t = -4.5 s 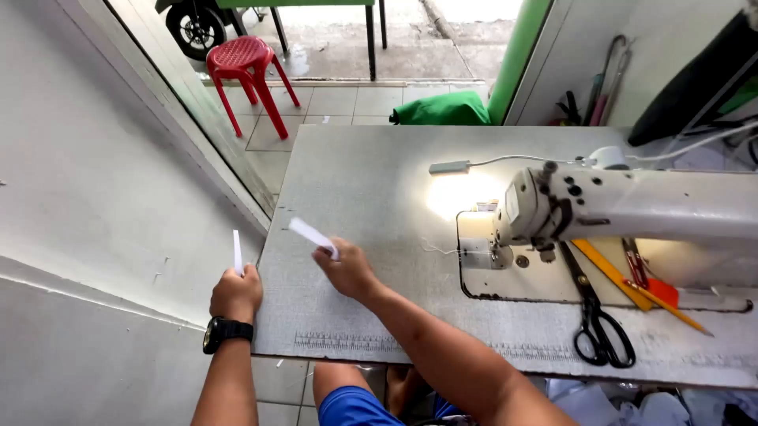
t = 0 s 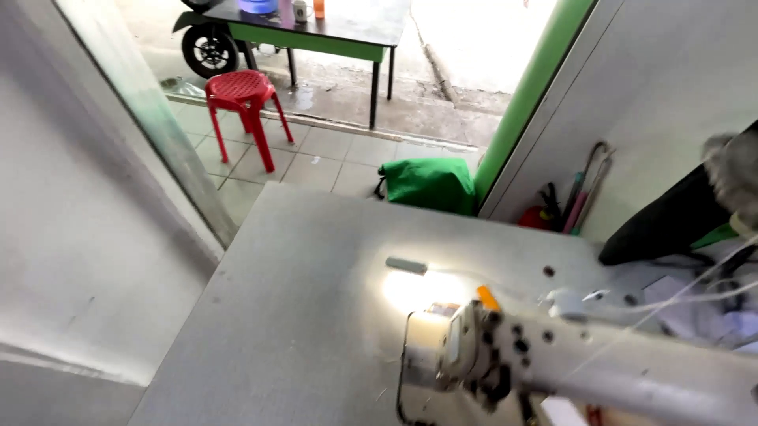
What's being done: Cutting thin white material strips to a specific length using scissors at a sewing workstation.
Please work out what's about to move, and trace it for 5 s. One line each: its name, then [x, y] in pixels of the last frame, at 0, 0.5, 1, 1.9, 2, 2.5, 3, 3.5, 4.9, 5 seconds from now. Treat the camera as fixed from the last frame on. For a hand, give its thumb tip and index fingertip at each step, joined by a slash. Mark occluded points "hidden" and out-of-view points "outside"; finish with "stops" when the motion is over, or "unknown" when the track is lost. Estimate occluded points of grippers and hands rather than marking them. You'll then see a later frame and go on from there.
gray gooseneck lamp: [406, 265] [406, 265] [406, 265] [406, 265] [406, 265] [404, 257] [382, 267] stops
thin white strip: hidden outside outside outside outside outside outside outside outside [355, 421]

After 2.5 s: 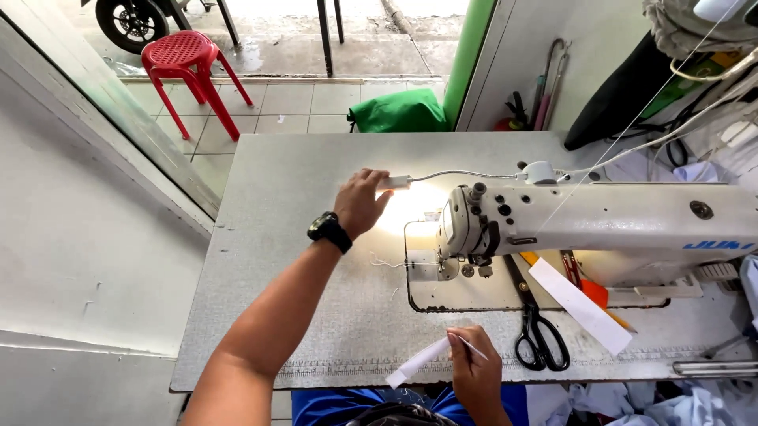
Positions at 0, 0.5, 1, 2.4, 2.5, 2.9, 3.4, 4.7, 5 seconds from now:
gray gooseneck lamp: [392, 182] [375, 187] stops
thin white strip: [422, 359] [416, 363] [418, 367] [385, 331] [378, 326] [372, 316] [378, 338] [353, 345] [368, 344]
thin white strip: hidden hidden hidden [393, 312] [391, 306] [385, 296] [409, 301] [466, 289] [468, 292]
left hand: [391, 192]/[388, 174] [373, 199]/[360, 182] [368, 199]/[363, 184] [397, 346]/[394, 355] [395, 335]/[391, 346] [389, 318]/[391, 328] [404, 340]/[397, 349] [345, 321]/[362, 320] [361, 326]/[376, 325]
right hand: [453, 337]/[446, 334] [447, 342]/[442, 337] [446, 345]/[441, 341] [401, 373]/[403, 369] [394, 376]/[401, 371] [402, 369]/[401, 368] [393, 371]/[395, 375] [469, 327]/[475, 314] [394, 383]/[389, 384]

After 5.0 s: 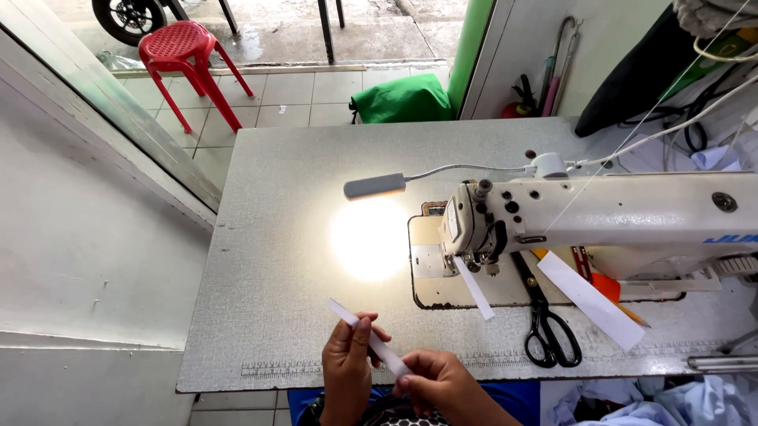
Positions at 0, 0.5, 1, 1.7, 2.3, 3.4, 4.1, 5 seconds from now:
thin white strip: [372, 340] [393, 350] [415, 361] [409, 361] [420, 359] [425, 356] [403, 371] [410, 378]
left hand: [364, 322]/[379, 320] [417, 384]/[423, 355] [426, 367]/[424, 349] [425, 363]/[424, 346] [435, 362]/[433, 348] [425, 362]/[426, 357] [413, 344]/[413, 343] [420, 356]/[423, 354]
right hand: [399, 378]/[394, 379] [418, 374]/[420, 380] [427, 359]/[437, 369] [431, 363]/[433, 369] [440, 360]/[439, 365] [431, 358]/[431, 361] [430, 351]/[427, 344] [429, 353]/[428, 359]

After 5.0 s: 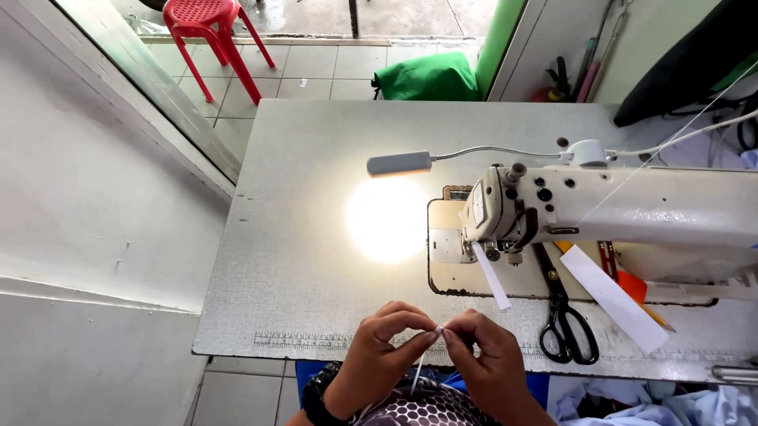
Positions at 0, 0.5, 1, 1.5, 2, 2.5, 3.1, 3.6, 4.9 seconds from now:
left hand: [437, 334]/[439, 333] [432, 338]/[429, 340] [432, 338]/[427, 344] [429, 343]/[424, 343] [429, 342]/[424, 344] [432, 331]/[426, 335] [421, 308]/[421, 312] [424, 312]/[426, 314] [433, 340]/[430, 344]

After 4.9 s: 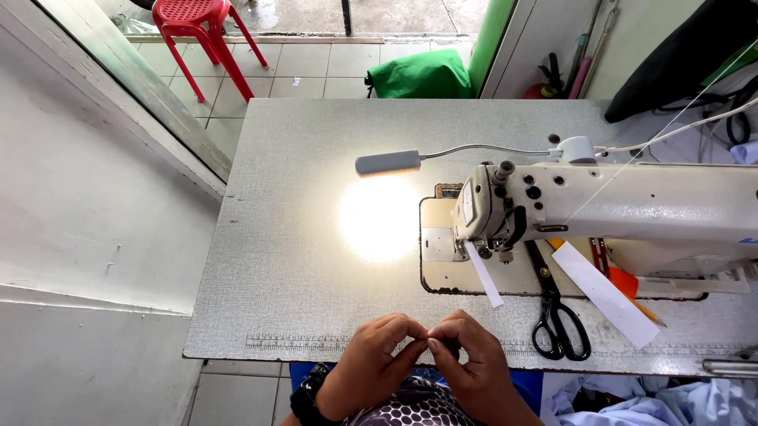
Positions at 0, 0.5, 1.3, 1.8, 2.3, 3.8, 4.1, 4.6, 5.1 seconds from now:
black scissors: [552, 302] [552, 302] [552, 302] [552, 302] [556, 302] [525, 368] [447, 355] [422, 352] [420, 352]
thin white strip: hidden hidden hidden [416, 335] [406, 365] [401, 349] [386, 353] [378, 353] [380, 353]
left hand: [426, 340]/[424, 344] [429, 343]/[425, 345] [418, 350]/[413, 350] [412, 338]/[409, 340] [420, 330]/[418, 334] [397, 304]/[400, 310] [379, 306]/[382, 310] [371, 304]/[375, 309] [372, 303]/[376, 308]
right hand: [432, 341]/[431, 342] [433, 341]/[439, 352] [425, 351]/[425, 354] [457, 341]/[457, 342] [548, 347]/[556, 331] outside/[530, 396] [452, 421]/[455, 381] [428, 416]/[435, 373] [427, 415]/[433, 372]

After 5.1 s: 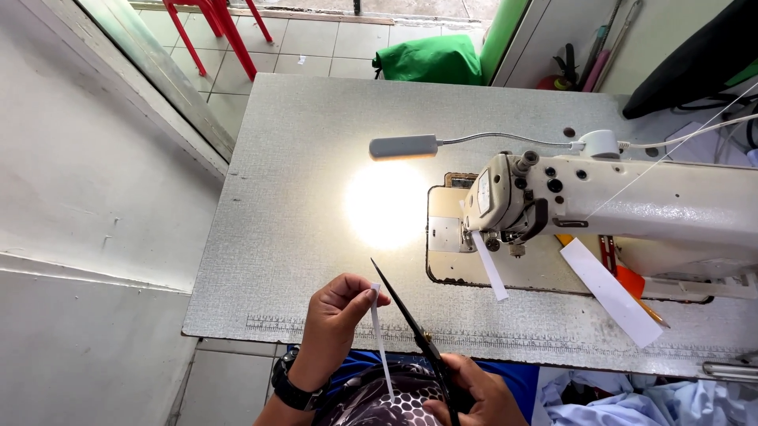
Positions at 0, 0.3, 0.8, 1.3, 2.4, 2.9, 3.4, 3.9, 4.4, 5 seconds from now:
black scissors: [422, 342] [418, 342] [428, 348] [424, 354] [427, 363] [480, 356] [432, 351] [419, 343] [421, 345] [430, 343]
thin white strip: [380, 341] [378, 340] [373, 338] [374, 347] [370, 358] [376, 287] [369, 309] [381, 348] [390, 348] [360, 370]
left hand: [375, 290]/[378, 296] [372, 289]/[374, 294] [371, 289]/[373, 291] [372, 289]/[375, 293] [381, 296]/[380, 306] [380, 291]/[377, 277] [380, 289]/[379, 275] [369, 283]/[367, 285] [372, 284]/[374, 293] [394, 302]/[401, 298]
right hand: [424, 403]/[431, 362] [423, 404]/[430, 359] [428, 419]/[435, 365] outside/[428, 375] outside/[433, 386] [483, 420]/[486, 381] [437, 419]/[436, 374] [423, 415]/[425, 368] [423, 415]/[427, 368] [428, 409]/[432, 365]

